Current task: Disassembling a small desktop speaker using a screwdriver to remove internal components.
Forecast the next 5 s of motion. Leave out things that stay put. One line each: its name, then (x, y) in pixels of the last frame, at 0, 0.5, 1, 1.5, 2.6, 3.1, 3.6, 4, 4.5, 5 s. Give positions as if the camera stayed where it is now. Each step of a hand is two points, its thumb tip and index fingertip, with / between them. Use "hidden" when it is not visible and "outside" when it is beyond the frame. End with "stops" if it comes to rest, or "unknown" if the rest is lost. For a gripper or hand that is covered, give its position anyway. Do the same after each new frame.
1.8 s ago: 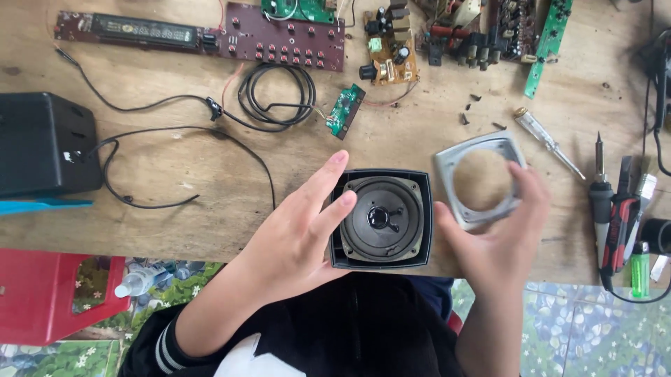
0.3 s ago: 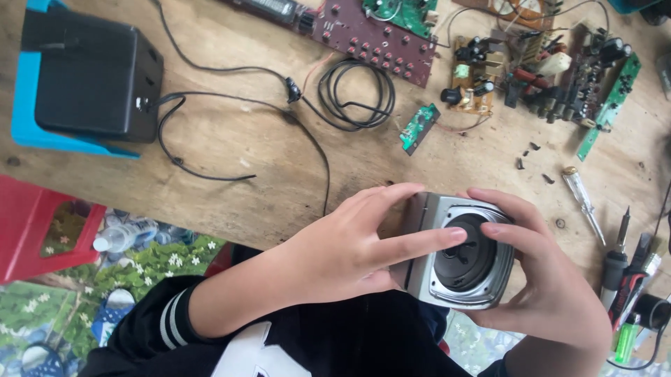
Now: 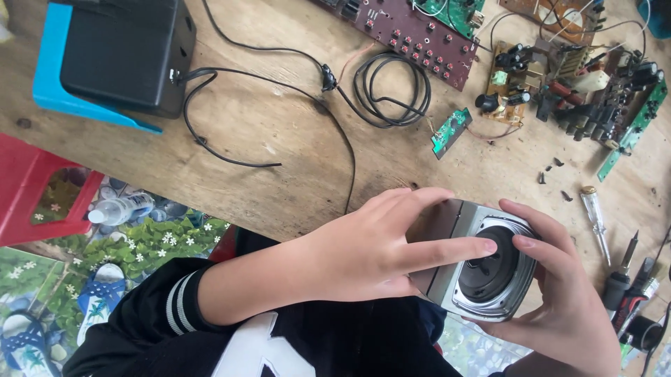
grey speaker housing with black interior: (438, 251) (444, 253) (505, 318) (504, 324) (498, 300) (501, 303) (495, 298) (495, 295) (511, 317) (528, 372)
silver speaker front bezel: (490, 263) (491, 268) (535, 284) (536, 284) (529, 264) (534, 262) (527, 257) (527, 257) (551, 291) (569, 336)
round black speaker driver: (488, 263) (488, 267) (533, 284) (535, 279) (527, 259) (533, 258) (526, 252) (525, 251) (550, 286) (569, 330)
left hand: (437, 281)/(484, 247) (450, 313)/(487, 255) (485, 337)/(520, 246) (495, 326)/(508, 238) (502, 324)/(512, 227) (511, 324)/(515, 216) (505, 321)/(513, 221) (503, 314)/(510, 226) (536, 357)/(544, 285) outside/(554, 331)
right hand: (474, 318)/(515, 240) (455, 316)/(498, 257) (534, 356)/(569, 300) (602, 356)/(587, 261) (551, 297)/(544, 243) (562, 302)/(553, 237) (559, 295)/(546, 238) (554, 293)/(536, 244) (611, 347)/(567, 258) (637, 343)/(595, 301)

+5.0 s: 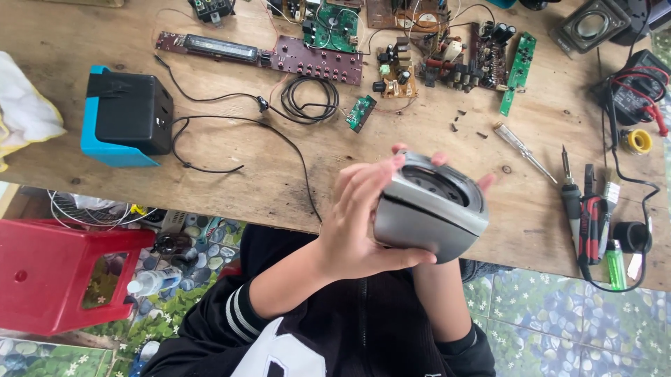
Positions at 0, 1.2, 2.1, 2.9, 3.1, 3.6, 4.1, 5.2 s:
grey speaker housing with black interior: (421, 228) (420, 241) (396, 256) (420, 208) (411, 201) (425, 215) (418, 204) (397, 202)
silver speaker front bezel: (435, 191) (428, 197) (426, 232) (427, 193) (417, 195) (440, 191) (463, 191) (468, 162)
round black speaker driver: (433, 186) (426, 195) (422, 231) (422, 193) (413, 196) (432, 211) (426, 201) (398, 201)
left hand: (435, 258)/(390, 171) (419, 262)/(405, 196) (386, 297)/(404, 208) (397, 207)/(394, 152) (380, 191)/(386, 145) (413, 275)/(403, 146) (389, 228)/(399, 147) (371, 184)/(376, 162)
right hand: (496, 187)/(450, 166) (445, 177)/(407, 162) (491, 222)/(443, 196) (489, 237)/(465, 175) (447, 254)/(469, 188) (461, 257)/(490, 190) (495, 251)/(508, 190) (543, 189)/(482, 172)

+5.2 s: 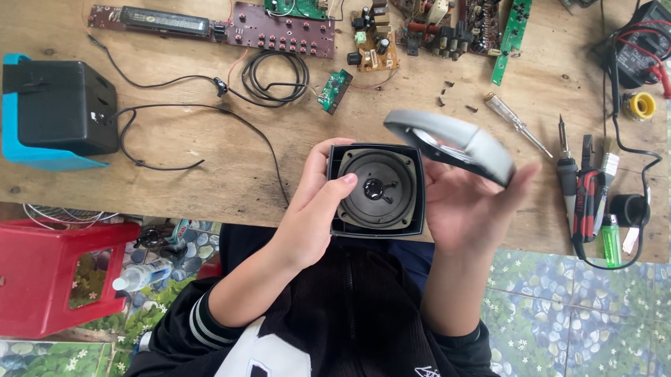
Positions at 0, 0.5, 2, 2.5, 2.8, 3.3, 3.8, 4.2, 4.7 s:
grey speaker housing with black interior: (375, 191) (348, 169) (361, 193) (370, 187) (343, 157) (338, 149) (331, 145) (333, 145) (336, 150)
silver speaker front bezel: (451, 145) (459, 130) (439, 144) (439, 144) (439, 144) (439, 144) (437, 142) (441, 141) (454, 148)
round black speaker driver: (376, 190) (348, 168) (372, 199) (421, 191) (462, 144) (436, 146) (434, 145) (436, 145) (446, 153)
left hand: (345, 173)/(350, 147) (316, 157)/(319, 127) (367, 185)/(366, 145) (357, 176)/(361, 131) (319, 145)/(316, 115) (305, 136)/(309, 109) (295, 129)/(300, 106) (296, 128)/(303, 105) (300, 131)/(310, 107)
right hand: (538, 172)/(469, 152) (529, 144)/(455, 151) (366, 232)/(389, 193) (404, 232)/(461, 195) (440, 172)/(492, 151) (422, 174)/(456, 147) (411, 177)/(458, 136) (411, 177)/(458, 137) (419, 188)/(467, 148)

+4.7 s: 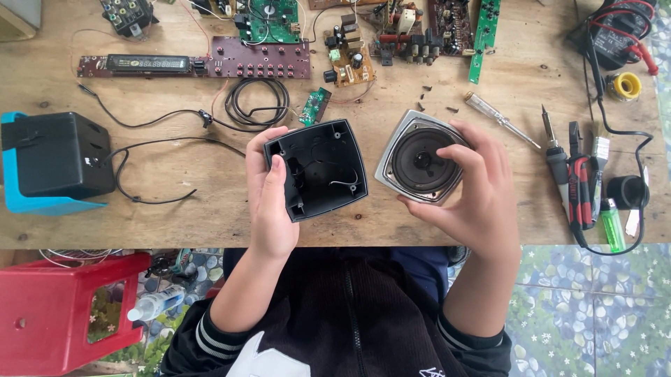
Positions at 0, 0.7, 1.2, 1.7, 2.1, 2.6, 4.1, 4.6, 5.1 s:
grey speaker housing with black interior: (316, 170) (320, 177) (314, 212) (314, 215) (327, 215) (324, 222) (322, 232) (360, 211) (369, 187)
silver speaker front bezel: (423, 159) (437, 201) (303, 229) (302, 224) (319, 226) (326, 230) (314, 254) (342, 244) (358, 219)
round black speaker driver: (425, 160) (452, 194) (343, 210) (345, 199) (362, 208) (370, 215) (363, 238) (371, 242) (376, 230)
left hand: (278, 157)/(286, 132) (279, 160)/(291, 139) (294, 160)/(345, 163) (291, 165)/(347, 164) (302, 173)/(332, 175) (304, 176)/(339, 186) (331, 228)/(341, 186) (333, 237)/(341, 188) (352, 217)/(339, 155)
right hand: (403, 196)/(443, 154) (439, 242)/(483, 183) (357, 271)/(358, 186) (358, 254)/(370, 175) (377, 265)/(386, 188) (379, 273)/(390, 196) (373, 294)/(380, 212) (396, 246)/(400, 177) (396, 229)/(414, 164)

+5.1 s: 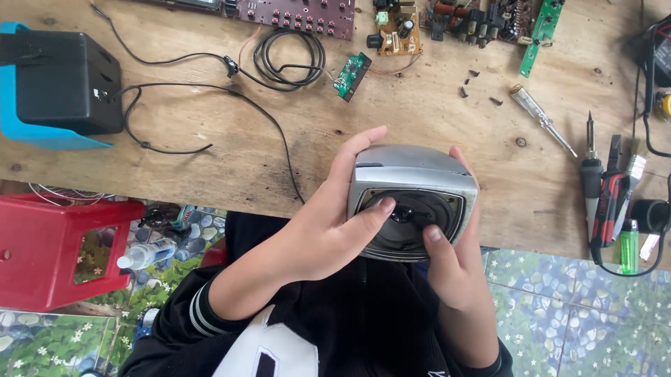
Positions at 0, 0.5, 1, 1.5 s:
silver speaker front bezel: (412, 207) (418, 203) (406, 203) (407, 195)
round black speaker driver: (409, 220) (415, 211) (404, 209) (405, 196)
left hand: (390, 202)/(383, 132) (401, 214)/(382, 117) (398, 188)/(383, 124) (390, 177)/(392, 124)
right hand: (430, 223)/(458, 155) (447, 206)/(455, 152) (428, 199)/(441, 152) (435, 194)/(442, 145)

